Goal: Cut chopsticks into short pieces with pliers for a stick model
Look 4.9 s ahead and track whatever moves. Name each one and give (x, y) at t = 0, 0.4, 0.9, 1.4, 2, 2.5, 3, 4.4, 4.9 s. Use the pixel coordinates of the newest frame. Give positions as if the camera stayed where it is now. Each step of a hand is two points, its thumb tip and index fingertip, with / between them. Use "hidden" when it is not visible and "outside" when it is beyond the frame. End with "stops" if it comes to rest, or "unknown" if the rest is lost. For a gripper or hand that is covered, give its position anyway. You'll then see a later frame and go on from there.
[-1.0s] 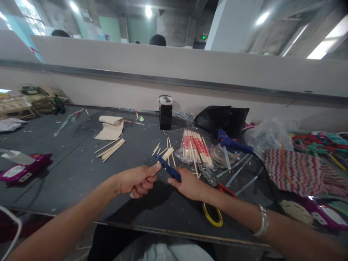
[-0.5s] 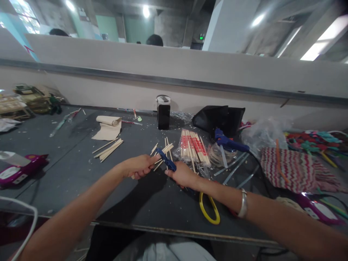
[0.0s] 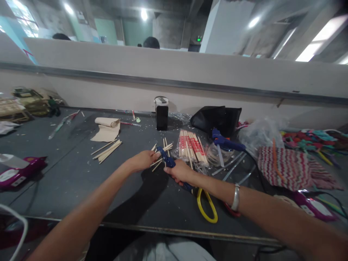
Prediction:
blue cutting pliers: (170, 163) (171, 162) (171, 164) (174, 163) (172, 163) (182, 162) (183, 162) (205, 151) (193, 154)
bunch of wooden chopsticks: (162, 152) (162, 151) (161, 152) (164, 152) (159, 154) (122, 144) (115, 148) (115, 152) (115, 152)
bunch of wooden chopsticks: hidden hidden hidden hidden hidden (166, 153) (166, 153) (165, 154) (156, 134)
single wooden chopstick: hidden hidden hidden hidden hidden hidden (128, 145) (121, 157) (121, 157)
left hand: (162, 153)/(156, 162) (162, 153)/(156, 163) (160, 155)/(155, 165) (165, 154)/(160, 163) (160, 155)/(155, 164) (123, 147)/(122, 149) (131, 145)/(131, 147) (170, 152)/(167, 151) (157, 141)/(157, 143)
right hand: (165, 169)/(170, 172) (164, 168)/(170, 170) (163, 170)/(172, 173) (168, 170)/(175, 174) (169, 169)/(173, 174) (173, 167)/(177, 169) (173, 166)/(177, 169) (190, 156)/(195, 159) (186, 159)/(189, 162)

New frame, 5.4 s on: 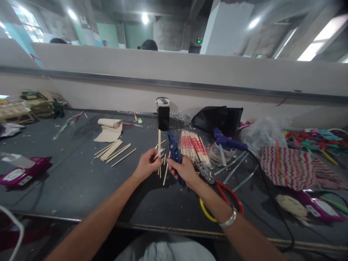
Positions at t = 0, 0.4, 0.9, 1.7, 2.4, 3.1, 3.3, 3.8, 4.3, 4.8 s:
blue cutting pliers: (176, 155) (180, 155) (183, 152) hidden hidden hidden hidden hidden hidden hidden
bunch of wooden chopsticks: (159, 149) (168, 151) (155, 145) (164, 153) (165, 156) (164, 157) (164, 158) (162, 158) (162, 158) (164, 155)
left hand: (161, 161)/(159, 159) (166, 162)/(169, 161) (163, 155)/(165, 152) (170, 166)/(169, 171) (166, 169)/(170, 173) (165, 168)/(171, 171) (165, 169)/(171, 175) (164, 173)/(168, 176) (162, 174)/(168, 176) (165, 176)/(168, 178)
right hand: (167, 158)/(169, 162) (169, 158)/(171, 158) (174, 155)/(175, 153) (166, 157)/(165, 150) (162, 160)/(163, 164) (161, 160)/(163, 165) (161, 162)/(158, 160) (160, 166)/(159, 167) (161, 163)/(157, 164) (162, 162)/(163, 165)

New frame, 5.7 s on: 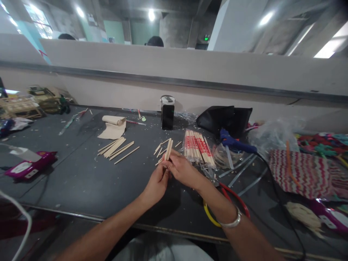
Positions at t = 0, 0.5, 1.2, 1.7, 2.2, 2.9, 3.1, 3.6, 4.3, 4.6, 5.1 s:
blue cutting pliers: hidden hidden (190, 168) (190, 168) (190, 168) (190, 168) (190, 168) (190, 168) (179, 160) (181, 162) (183, 164)
bunch of wooden chopsticks: (167, 154) (166, 157) (164, 157) stops
left hand: (169, 169)/(172, 169) (167, 170)/(172, 169) (166, 172)/(171, 170) (165, 172)/(171, 168) (162, 174)/(168, 174) (164, 173)/(167, 161) (164, 173)/(168, 164) (164, 173)/(167, 164) (163, 172)/(166, 174) (164, 173)/(169, 168) (165, 173)/(168, 170)
right hand: (163, 161)/(162, 164) (162, 165)/(159, 166) (159, 165)/(158, 167) (159, 167)/(158, 170) (158, 166)/(158, 169) (159, 166)/(158, 169) (159, 167)/(158, 168) (158, 166)/(157, 168) (176, 163)/(174, 157) (161, 168)/(157, 161) (159, 165)/(158, 169)

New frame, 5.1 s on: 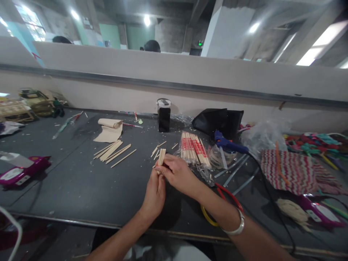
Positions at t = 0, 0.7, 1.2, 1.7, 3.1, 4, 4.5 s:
blue cutting pliers: (181, 166) (184, 169) (184, 169) (184, 169) (176, 154) (173, 157) (185, 157)
bunch of wooden chopsticks: (161, 160) (160, 159) (159, 160) (149, 148) (164, 150) (184, 162) (157, 143)
left hand: (163, 175)/(166, 171) (162, 173)/(166, 168) (161, 172)/(164, 177) (152, 163)/(153, 174) (165, 166)/(163, 172) (177, 176)/(174, 182) (152, 155)/(149, 166)
right hand: (157, 167)/(156, 171) (157, 166)/(156, 167) (211, 197)/(220, 180) (205, 190)/(205, 175) (179, 155)/(177, 160) (174, 162)/(170, 157) (182, 170)/(177, 151)

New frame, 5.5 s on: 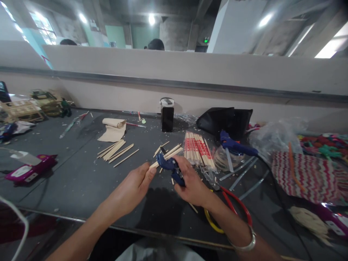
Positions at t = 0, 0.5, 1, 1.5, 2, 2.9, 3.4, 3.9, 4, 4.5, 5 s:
blue cutting pliers: (172, 167) (170, 171) (173, 166) (182, 156) (178, 154) (170, 151) (172, 151) stops
bunch of wooden chopsticks: (165, 157) (166, 161) (167, 156) (178, 145) (172, 142) (164, 142) (166, 141) stops
left hand: (155, 170)/(156, 178) (155, 171)/(155, 178) (158, 165)/(153, 173) (167, 150)/(161, 155) (164, 148)/(158, 154) (159, 147)/(153, 154) (159, 148)/(155, 150) (158, 149)/(153, 152) (157, 149)/(153, 152) (158, 149)/(154, 151) (160, 146)/(156, 149)
right hand: (179, 184)/(170, 158) (177, 184)/(167, 161) (177, 176)/(169, 155) (178, 162)/(176, 153) (174, 160)/(172, 154) (167, 158)/(169, 160) (168, 157)/(171, 160) stops

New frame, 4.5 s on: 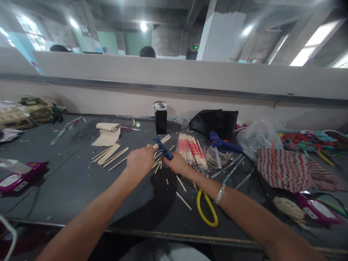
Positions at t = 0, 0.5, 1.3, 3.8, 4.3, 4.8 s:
blue cutting pliers: (166, 152) (166, 151) (166, 148) (222, 174) stops
bunch of wooden chopsticks: (116, 157) (116, 157) (116, 157) (121, 153) (121, 151) (126, 161)
bunch of wooden chopsticks: (159, 143) (160, 142) (157, 144) (119, 150) (118, 147) (115, 156)
pile of trimmed wooden sticks: (107, 154) (107, 154) (107, 154) (116, 152) (115, 148) (109, 156)
single wooden chopstick: (119, 164) (119, 164) (119, 164) (124, 153) (125, 152) (122, 156)
left hand: (152, 151)/(149, 153) (155, 148)/(151, 151) (152, 148)/(152, 151) (114, 157)/(113, 158) (114, 153)/(113, 151) (153, 171)/(147, 159)

